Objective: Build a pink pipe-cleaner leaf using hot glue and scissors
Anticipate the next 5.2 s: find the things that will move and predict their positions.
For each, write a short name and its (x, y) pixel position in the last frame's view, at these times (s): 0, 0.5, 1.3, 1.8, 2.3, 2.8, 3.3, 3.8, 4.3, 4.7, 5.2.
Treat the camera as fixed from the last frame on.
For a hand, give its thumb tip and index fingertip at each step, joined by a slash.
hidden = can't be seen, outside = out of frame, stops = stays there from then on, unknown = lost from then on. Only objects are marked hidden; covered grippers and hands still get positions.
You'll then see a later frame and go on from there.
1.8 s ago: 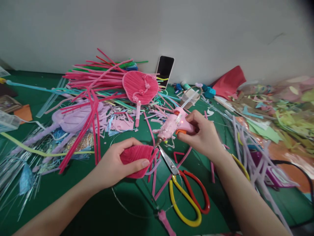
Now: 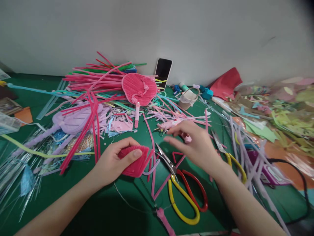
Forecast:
left hand: (146, 150)/(140, 156) (145, 151)/(140, 157) (145, 153)/(142, 158) (145, 153)/(142, 158) (145, 154)/(140, 159) (146, 155)/(142, 160) (149, 165)/(141, 160) (150, 165)/(143, 160) (148, 160)/(139, 157) (146, 159)/(137, 155) (145, 159)/(137, 156)
right hand: (164, 140)/(168, 137) (151, 158)/(152, 157) (150, 160)/(151, 159) (152, 159)/(152, 158) (157, 153)/(154, 154) (156, 153)/(151, 154) (151, 158)/(150, 158) (150, 159)/(150, 161) (154, 162)/(146, 161) (154, 141)/(155, 145) (141, 149)/(143, 155)

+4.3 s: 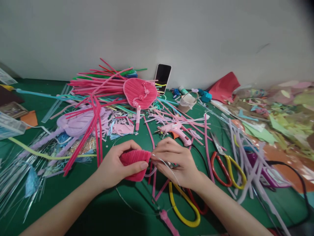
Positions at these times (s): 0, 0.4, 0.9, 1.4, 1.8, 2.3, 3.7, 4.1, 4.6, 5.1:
pink pipe-cleaner leaf on wire hoop: (136, 164) (134, 162) (132, 163) (133, 162) (131, 162) (119, 153) (117, 114) (120, 103) (115, 116) (117, 124)
left hand: (149, 162)/(140, 159) (147, 161)/(139, 157) (147, 160)/(138, 158) (147, 161)/(138, 157) (142, 153)/(139, 155) (116, 151)/(116, 151) (97, 115)/(113, 117) (91, 114)/(108, 109) (110, 120)/(115, 121) (117, 127)/(118, 135)
right hand: (155, 163)/(147, 163) (155, 143)/(156, 147) (143, 151)/(144, 157) (144, 148)/(151, 156) (138, 152)/(147, 159) (141, 156)/(139, 154) (148, 158)/(145, 167) (142, 149)/(139, 157) unknown

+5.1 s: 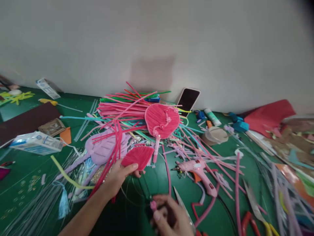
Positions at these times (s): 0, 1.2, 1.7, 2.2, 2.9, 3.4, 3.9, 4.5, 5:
pink pipe-cleaner leaf on wire hoop: (138, 157) (157, 197) (159, 195) (160, 193) (163, 194) (163, 194) (164, 200) (158, 205) (165, 221)
left hand: (138, 164)/(138, 173) (165, 214)/(157, 206) (167, 214)/(161, 210) (168, 208)/(162, 186) (168, 201)/(163, 179) (171, 211)/(166, 181) (172, 224)/(167, 184) (169, 215)/(162, 196) (179, 232)/(169, 210)
right hand: (159, 204)/(157, 194) (169, 232)/(166, 218) (170, 232)/(167, 219) (170, 227)/(165, 211) (168, 224)/(166, 213) (170, 216)/(166, 217) (172, 228)/(169, 222) outside/(193, 219) (183, 215)/(183, 204)

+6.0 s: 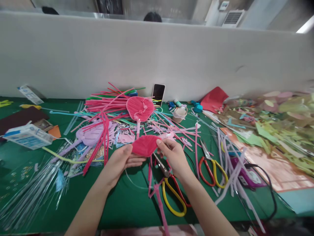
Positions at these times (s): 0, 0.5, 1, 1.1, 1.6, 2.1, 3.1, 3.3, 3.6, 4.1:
pink pipe-cleaner leaf on wire hoop: (145, 146) (145, 132) (131, 131) (124, 129) (147, 133) (150, 129) (142, 137) (130, 151) (124, 158) (131, 160)
left hand: (136, 144)/(141, 149) (144, 163)/(143, 161) (131, 162)/(130, 160) (128, 161)/(126, 157) (139, 170)/(140, 156) (135, 178)/(137, 180) (113, 164)/(122, 166) (113, 157)/(119, 157) (120, 159)/(122, 164) (127, 156)/(128, 158)
right hand: (156, 139)/(157, 148) (158, 131)/(157, 140) (155, 146)/(155, 139) (149, 151)/(148, 142) (145, 152)/(146, 141) (144, 157)/(142, 147) (155, 133)/(154, 141) (140, 141)/(142, 150) (138, 148)/(139, 148) (167, 144)/(176, 144)

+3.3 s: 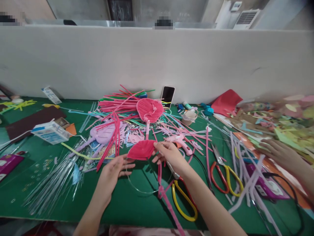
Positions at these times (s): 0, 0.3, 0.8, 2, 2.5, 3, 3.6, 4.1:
pink hot glue gun: (179, 140) (179, 140) (177, 140) (156, 160) (155, 160) (157, 160) (162, 161) (167, 162)
pink pipe-cleaner leaf on wire hoop: (142, 150) (135, 157) (141, 160) (137, 158) (137, 158) (138, 158) (140, 158) (142, 158)
left hand: (126, 155)/(131, 156) (132, 157)/(133, 163) (138, 155)/(138, 157) (134, 156)/(138, 157) stops
right hand: (152, 141)/(153, 150) (149, 148)/(150, 148) (176, 146)/(186, 146) (158, 169)/(163, 170) (159, 169)/(162, 166) (162, 170)/(164, 166) (167, 171)/(168, 166) (172, 172)/(172, 167)

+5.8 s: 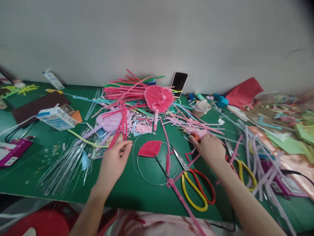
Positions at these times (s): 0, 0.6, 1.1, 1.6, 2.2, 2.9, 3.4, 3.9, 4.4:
straight hot-pink pipe cleaner: (118, 132) (119, 128) (114, 141) (130, 149) (202, 155) (206, 159) (206, 160) (207, 163) (204, 160)
bent hot-pink pipe cleaner: (120, 132) (121, 124) (114, 139) (112, 152) stops
left hand: (131, 144)/(132, 142) (116, 133)/(114, 139) (111, 143)/(110, 145) (115, 161)/(112, 156) (142, 146)/(142, 149) (148, 150)/(147, 147) (149, 154)/(147, 147) stops
right hand: (191, 137)/(203, 140) (167, 142)/(168, 141) (155, 152)/(153, 149) (152, 125)/(145, 123) (178, 154)/(174, 156) (175, 153)/(171, 156) (173, 154)/(170, 158) (171, 157)/(168, 160) (170, 156)/(166, 159)

